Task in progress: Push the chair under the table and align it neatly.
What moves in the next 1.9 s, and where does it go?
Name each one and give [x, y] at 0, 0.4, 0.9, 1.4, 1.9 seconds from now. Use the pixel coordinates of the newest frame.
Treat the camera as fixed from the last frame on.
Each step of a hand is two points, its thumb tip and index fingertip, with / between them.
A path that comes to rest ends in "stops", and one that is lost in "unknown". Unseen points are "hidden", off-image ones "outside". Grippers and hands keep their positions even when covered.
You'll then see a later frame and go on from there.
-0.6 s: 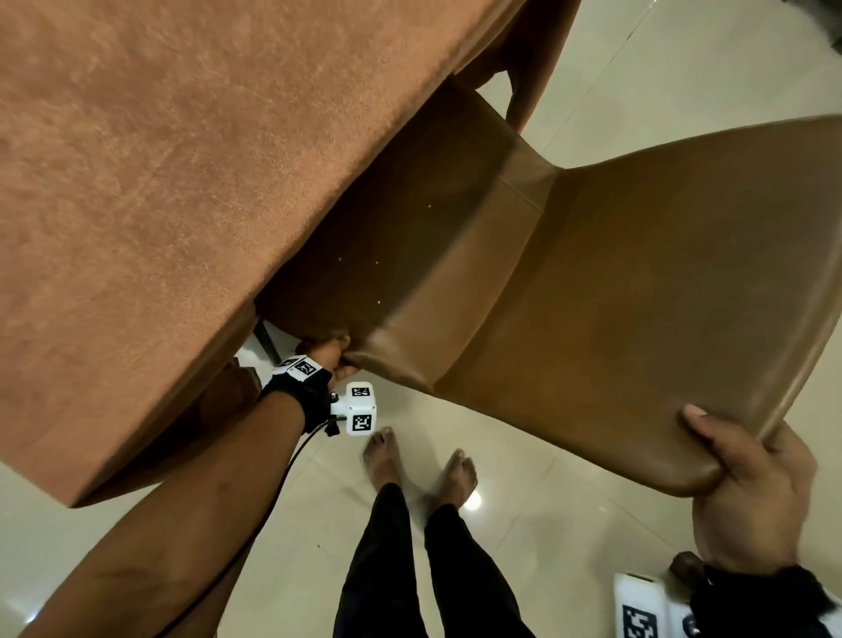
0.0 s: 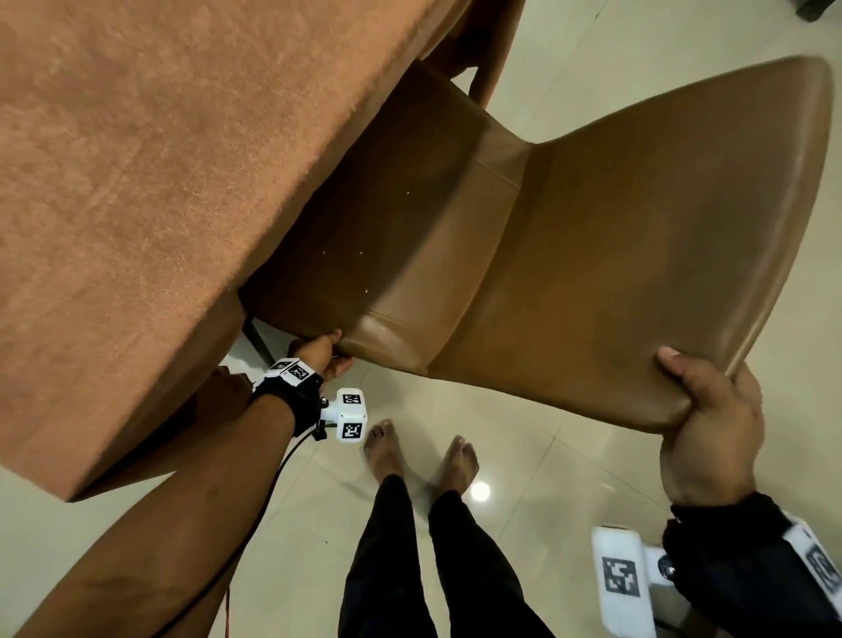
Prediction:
brown leather chair: [507, 257] [523, 271] [635, 269] [655, 261] [654, 262]
left hand: [342, 334]/[338, 333] [390, 366]/[393, 356] [686, 448]/[633, 356] [696, 384]/[676, 327] [677, 398]/[669, 338]
right hand: [666, 354]/[681, 328] [679, 334]/[729, 294] [776, 328]/[737, 259] [739, 259]/[690, 243] [766, 264]/[700, 254]

